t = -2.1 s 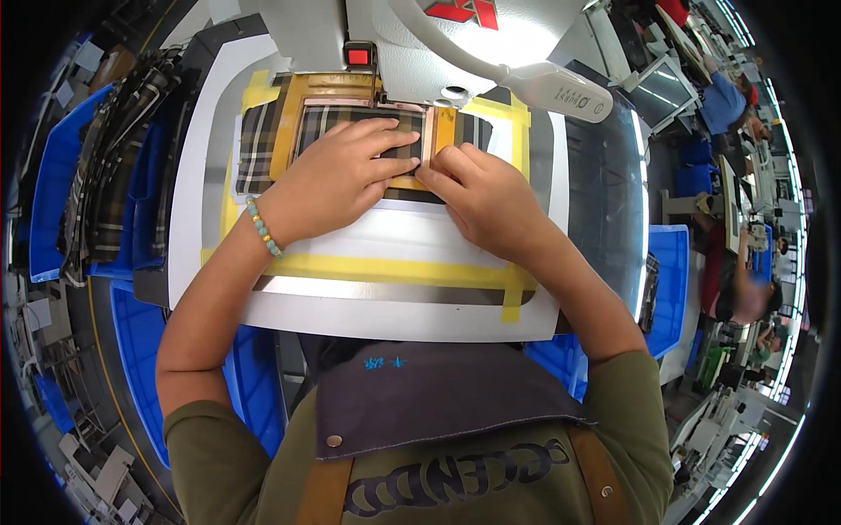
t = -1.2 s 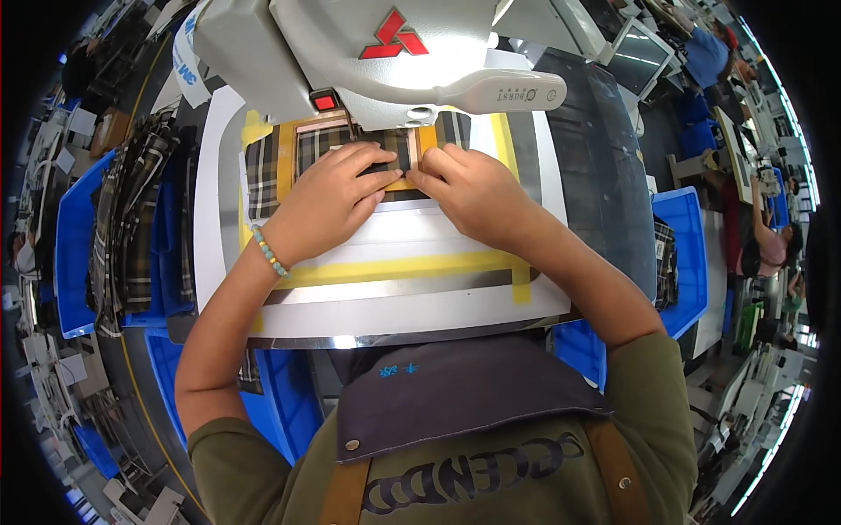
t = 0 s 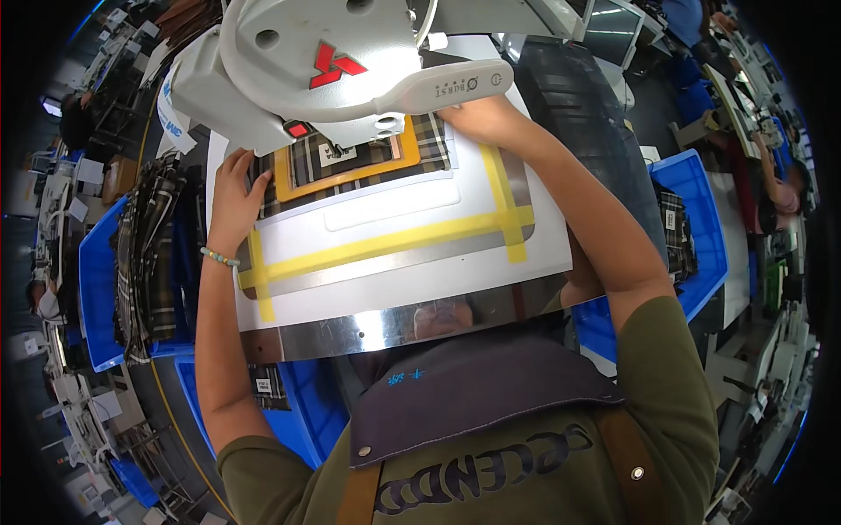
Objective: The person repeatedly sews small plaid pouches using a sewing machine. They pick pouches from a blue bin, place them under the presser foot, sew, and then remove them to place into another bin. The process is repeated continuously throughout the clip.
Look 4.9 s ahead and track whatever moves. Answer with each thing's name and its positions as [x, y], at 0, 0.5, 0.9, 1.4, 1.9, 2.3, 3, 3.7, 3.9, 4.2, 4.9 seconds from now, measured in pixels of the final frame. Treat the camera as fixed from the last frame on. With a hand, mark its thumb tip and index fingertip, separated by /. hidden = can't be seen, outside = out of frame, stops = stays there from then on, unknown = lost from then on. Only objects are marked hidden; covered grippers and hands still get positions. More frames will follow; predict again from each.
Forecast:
plaid fabric panel with labeled pocket: [350, 157] [362, 156] [420, 136] [432, 136] [359, 264] [367, 260] [252, 380] [268, 390] stops
left hand: [263, 175]/[250, 156] [282, 191]/[274, 173] [344, 183]/[337, 162] [350, 196]/[349, 184] [245, 289]/[244, 272] [287, 285]/[256, 264] [223, 401]/[218, 397] [242, 371]/[233, 369] [182, 372]/[174, 358] [373, 226]/[387, 203] [450, 195]/[462, 182]
right hand: [433, 108]/[434, 95] [460, 148]/[456, 136] [519, 146]/[524, 147] [549, 169]/[543, 163] [525, 185]/[514, 178] [531, 131]/[525, 129] [552, 118]/[543, 113] [524, 139]/[521, 133] [515, 156]/[512, 151] [506, 182]/[509, 174] [496, 180]/[498, 175]

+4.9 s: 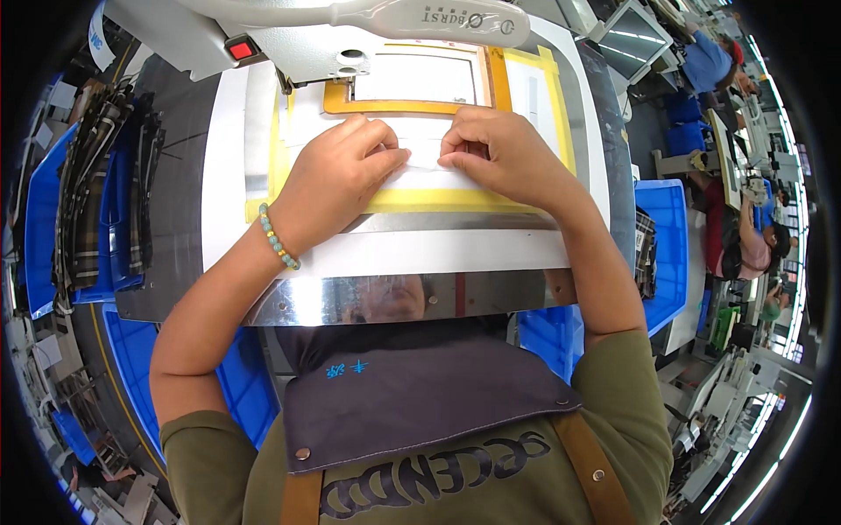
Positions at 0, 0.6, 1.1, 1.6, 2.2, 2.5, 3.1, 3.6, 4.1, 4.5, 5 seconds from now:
plaid fabric panel: hidden hidden hidden hidden hidden hidden [49, 212] [49, 212] [49, 212] [57, 189] [24, 218]
left hand: [388, 167]/[404, 154] [367, 180]/[376, 158] [345, 180]/[335, 117] [349, 175]/[332, 116] unknown
right hand: [447, 158]/[451, 154] [432, 164]/[429, 158] [392, 97]/[388, 92] [400, 93]/[402, 84] [477, 103]/[474, 108] [478, 69]/[475, 72] [437, 97]/[427, 107] [537, 101]/[528, 109] [528, 116]/[515, 119] [528, 119]/[514, 121] [527, 123]/[514, 124]

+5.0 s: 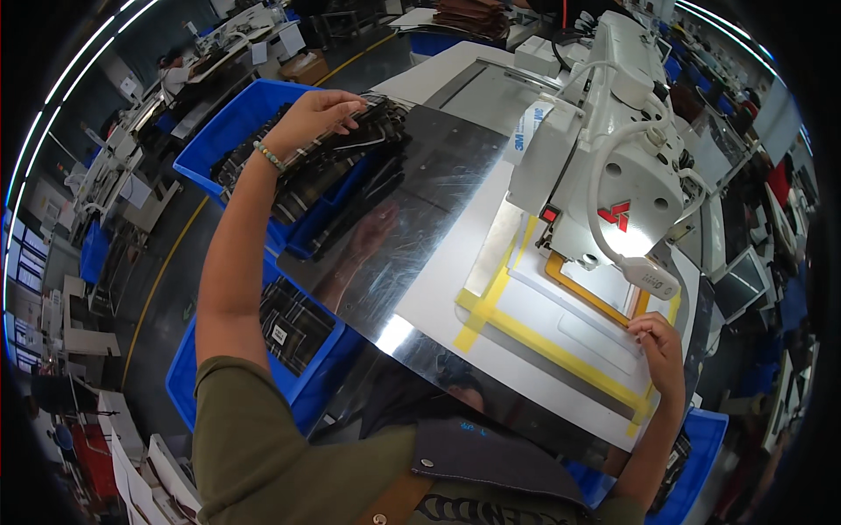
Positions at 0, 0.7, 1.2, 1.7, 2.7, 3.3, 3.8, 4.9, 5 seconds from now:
plaid fabric panel: [328, 134] [328, 128] [309, 91] [445, 218] [524, 255] [584, 283] [585, 281] [579, 277] [579, 277]
left hand: [356, 107]/[357, 108] [323, 111]/[319, 110] [290, 77]/[288, 78] [427, 252]/[430, 250] [413, 251]/[436, 245] [498, 271]/[513, 267] [489, 267]/[509, 264] [487, 290]/[506, 265] [485, 287]/[503, 263]
right hand: [642, 336]/[633, 333] [643, 335]/[635, 332] [648, 336]/[638, 332] [562, 341]/[552, 323] [579, 321]/[581, 325] [632, 357]/[632, 348] [636, 362]/[636, 353] [630, 371]/[635, 349] [629, 371]/[634, 349]

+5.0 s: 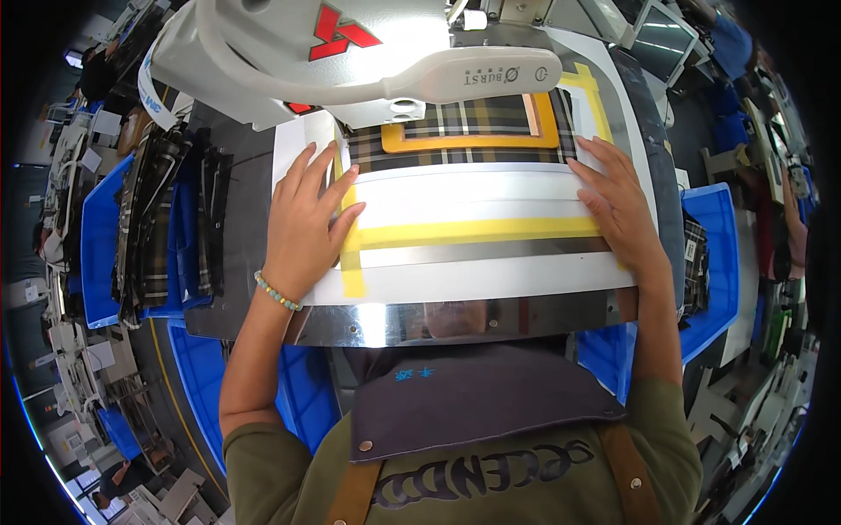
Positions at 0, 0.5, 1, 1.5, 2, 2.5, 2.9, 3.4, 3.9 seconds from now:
small plaid pocket with white label: hidden hidden [685, 247] [715, 150] [451, 112] [447, 115] [453, 110] [450, 111] [451, 102]
left hand: [355, 207]/[353, 171] [324, 199]/[332, 170] [316, 194]/[326, 164] [299, 184]/[307, 153] [344, 141]/[341, 128] [381, 132]/[385, 118] [335, 123]/[336, 104] [353, 121]/[357, 107] [351, 124]/[352, 103]
right hand: [583, 192]/[574, 164] [608, 171]/[609, 145] [691, 247]/[692, 248] [721, 168]/[722, 159] [473, 96]/[458, 94] [455, 115]/[430, 111] [446, 140]/[408, 140] [440, 145]/[406, 144] [441, 131]/[409, 132]

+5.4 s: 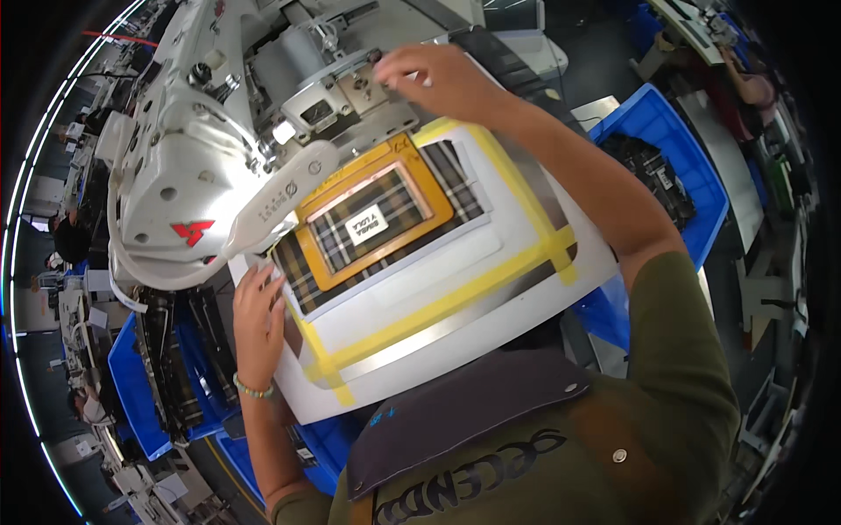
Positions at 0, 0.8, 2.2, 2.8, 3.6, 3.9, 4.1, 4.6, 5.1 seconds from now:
plaid fabric panel: [372, 223] [372, 223] [377, 225] [371, 225] [349, 235] [346, 238] [347, 242] [344, 238] [342, 234]
small plaid pocket with white label: [367, 220] [367, 220] [377, 213] [371, 213] [343, 229] [339, 230] [340, 234] [337, 233] [337, 227]
left hand: [278, 300]/[282, 277] [332, 310]/[340, 281] [400, 251]/[396, 211] [407, 249]/[394, 208] [405, 251]/[385, 209] [399, 255]/[378, 217] [382, 262]/[363, 228] [386, 266]/[381, 239] [381, 263]/[381, 234]
right hand: [407, 93]/[389, 88] [456, 45]/[446, 39] [440, 197]/[412, 183] [443, 189]/[415, 185] [423, 201]/[389, 197] [439, 198]/[401, 197] [472, 183]/[442, 183] [445, 244]/[418, 244] [450, 247]/[420, 247]

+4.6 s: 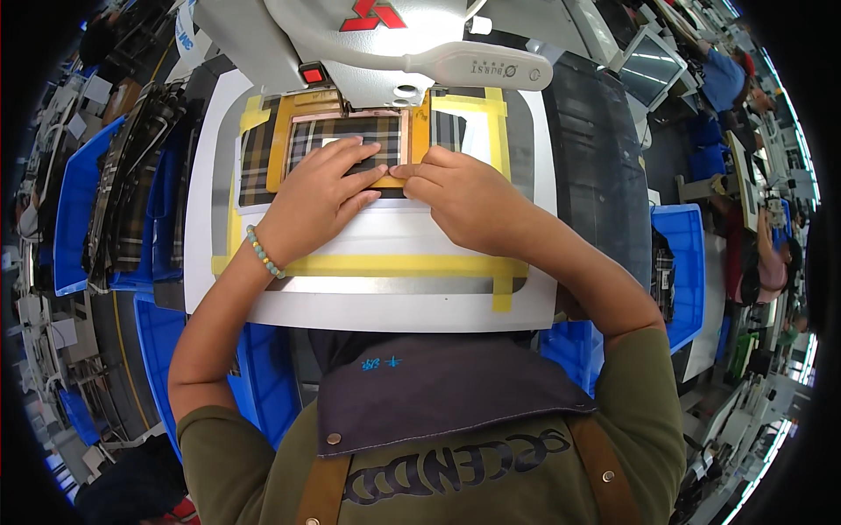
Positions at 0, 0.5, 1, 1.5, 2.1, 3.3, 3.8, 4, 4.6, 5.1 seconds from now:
plaid fabric panel: [347, 154] [347, 149] [343, 135] [339, 121] [334, 125] [416, 113] [458, 135] [323, 183] [231, 332] [211, 338]
small plaid pocket with white label: [344, 144] [347, 139] [342, 128] [334, 112] [325, 117] [419, 106] [444, 138] [316, 184] [232, 343] [215, 343]
left hand: [369, 195]/[378, 170] [367, 190]/[381, 166] [361, 175]/[374, 149] [350, 154]/[361, 125] [251, 121]/[245, 112] [335, 132]/[332, 118] [333, 148]/[328, 159] [206, 221]/[209, 210] [192, 344]/[192, 346] [130, 326]/[127, 328]
right hand: [431, 203]/[408, 190] [434, 209]/[409, 194] [420, 191]/[399, 176] [436, 152]/[415, 135] [416, 115]/[403, 101] [516, 153]/[522, 146] [539, 190]/[541, 178] [526, 232]/[515, 209] [494, 206]/[483, 192] [455, 180]/[455, 165]

